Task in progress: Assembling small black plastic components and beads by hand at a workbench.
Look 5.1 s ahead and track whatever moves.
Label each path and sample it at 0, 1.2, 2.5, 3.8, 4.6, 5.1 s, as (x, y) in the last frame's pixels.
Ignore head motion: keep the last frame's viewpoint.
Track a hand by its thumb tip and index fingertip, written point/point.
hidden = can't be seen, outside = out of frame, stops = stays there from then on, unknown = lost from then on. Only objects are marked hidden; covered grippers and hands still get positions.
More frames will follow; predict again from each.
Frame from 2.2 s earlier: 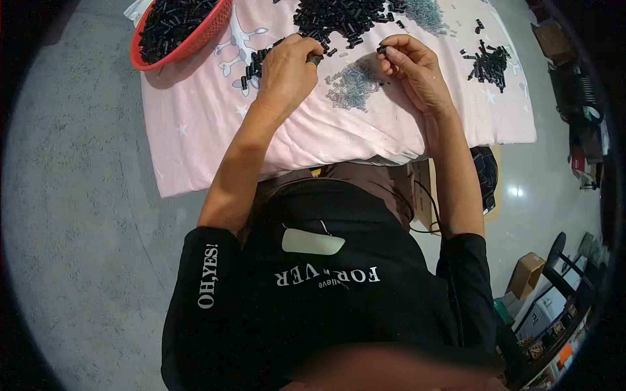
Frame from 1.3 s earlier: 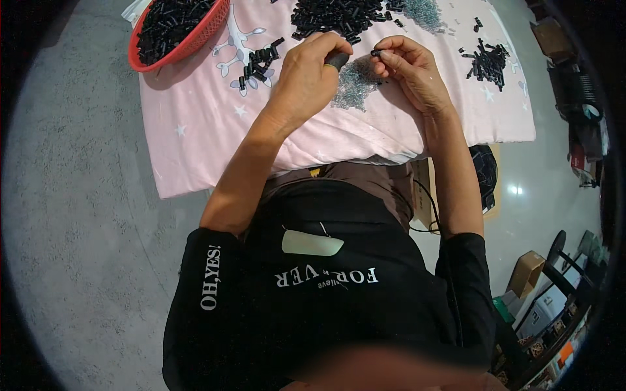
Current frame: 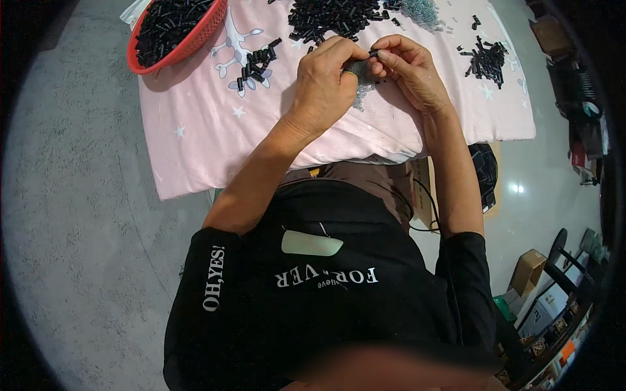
small black plastic tube: (374, 53) (373, 58) (372, 62) (378, 67) hidden hidden
left hand: (342, 68)/(362, 54) (343, 72)/(364, 56) (345, 74)/(367, 67) (361, 77)/(387, 59) (274, 44)/(279, 30) (276, 46)/(288, 31)

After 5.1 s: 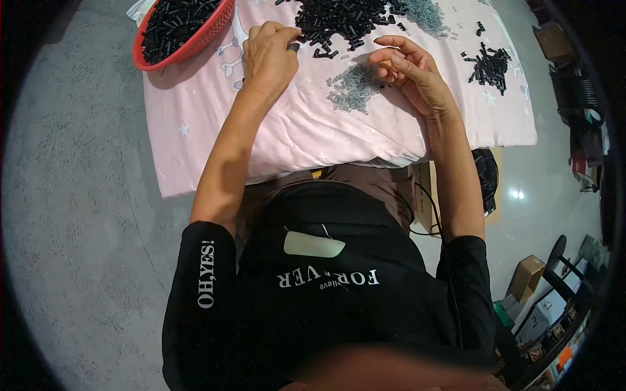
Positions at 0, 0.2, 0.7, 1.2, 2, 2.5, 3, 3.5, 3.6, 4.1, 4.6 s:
small black plastic tube: (302, 39) (304, 42) (307, 49) (360, 58) (386, 51) (385, 51) (383, 51) (385, 49) (385, 48) (383, 51) (378, 57)
left hand: (282, 47)/(295, 32) (286, 49)/(298, 37) (292, 54)/(305, 42) (337, 65)/(353, 53) (327, 67)/(343, 58) (325, 70)/(339, 61) (323, 72)/(336, 63) (326, 75)/(334, 68) (326, 77)/(333, 72) (322, 75)/(333, 69) (339, 70)/(357, 56)

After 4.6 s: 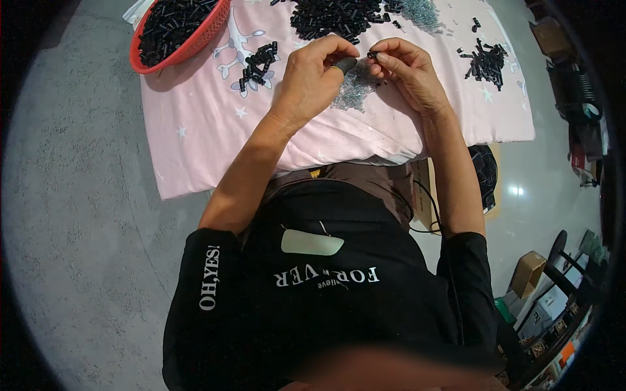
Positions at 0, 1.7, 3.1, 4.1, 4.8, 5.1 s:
left hand: (334, 68)/(353, 54) (316, 57)/(325, 47) (344, 66)/(363, 60) (344, 66)/(363, 55) (347, 68)/(360, 62) (349, 70)/(366, 63)

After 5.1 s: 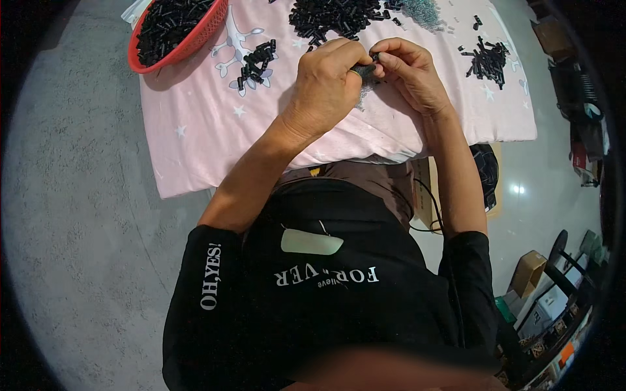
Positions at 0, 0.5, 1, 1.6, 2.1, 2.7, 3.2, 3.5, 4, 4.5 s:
small black plastic tube: (375, 58) (374, 58) (378, 57) (376, 62) (378, 62) (383, 66) (385, 67) (324, 43) hidden hidden
left hand: (348, 68)/(365, 61) (347, 69)/(363, 62) (354, 67)/(368, 61) (356, 72)/(379, 53) (358, 72)/(378, 55) (363, 75)/(387, 58) (364, 71)/(390, 59) (314, 54)/(326, 34) (276, 48)/(279, 34) (297, 55)/(310, 45)
right hand: (382, 56)/(372, 49) (382, 57)/(373, 50) (385, 56)/(375, 48) (382, 58)/(373, 41) (383, 59)/(374, 43) (387, 63)/(381, 48) (389, 65)/(381, 47) (391, 54)/(376, 41) stops

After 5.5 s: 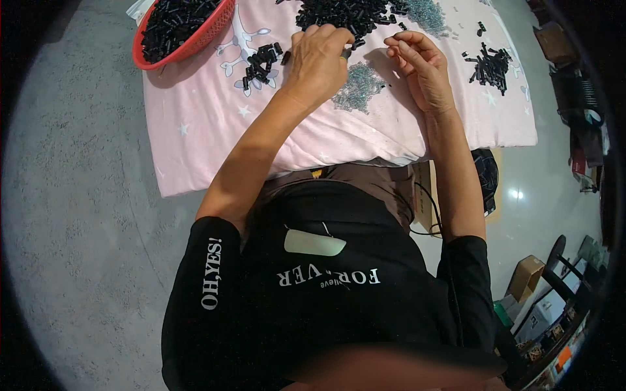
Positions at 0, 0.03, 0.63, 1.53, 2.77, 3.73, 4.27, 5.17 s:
small black plastic tube: (359, 43) (359, 43) (365, 47) (385, 53) (385, 51) (385, 50) (384, 51) (378, 58)
left hand: (333, 54)/(347, 43) (339, 52)/(352, 41) (349, 49)/(365, 39) (363, 58)/(380, 44) (317, 60)/(329, 51) (315, 82)/(325, 76) (314, 82)/(326, 73) (346, 71)/(363, 59)
right hand: (403, 45)/(398, 37) (403, 46)/(398, 37) (398, 46)/(394, 37) (393, 51)/(385, 46) (393, 50)/(382, 46) (392, 52)/(383, 45) (392, 51)/(380, 46) (384, 59)/(373, 52)

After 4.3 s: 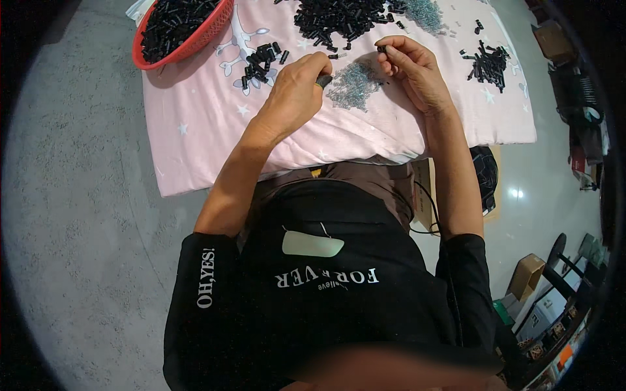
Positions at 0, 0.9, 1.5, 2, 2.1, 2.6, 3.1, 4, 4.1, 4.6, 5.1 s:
left hand: (312, 81)/(324, 72) (344, 70)/(360, 58) (351, 68)/(363, 57) (350, 66)/(363, 52) (345, 66)/(357, 53) (343, 64)/(357, 53) (352, 64)/(367, 54) (348, 65)/(364, 30) (350, 65)/(368, 29) (345, 57)/(360, 27) (341, 62)/(357, 49)
right hand: (389, 50)/(377, 44) (381, 57)/(370, 50) (381, 58)/(369, 52) (380, 59)/(369, 54) (381, 57)/(370, 52) (389, 53)/(375, 50) (377, 60)/(369, 51) (376, 60)/(368, 57) stops

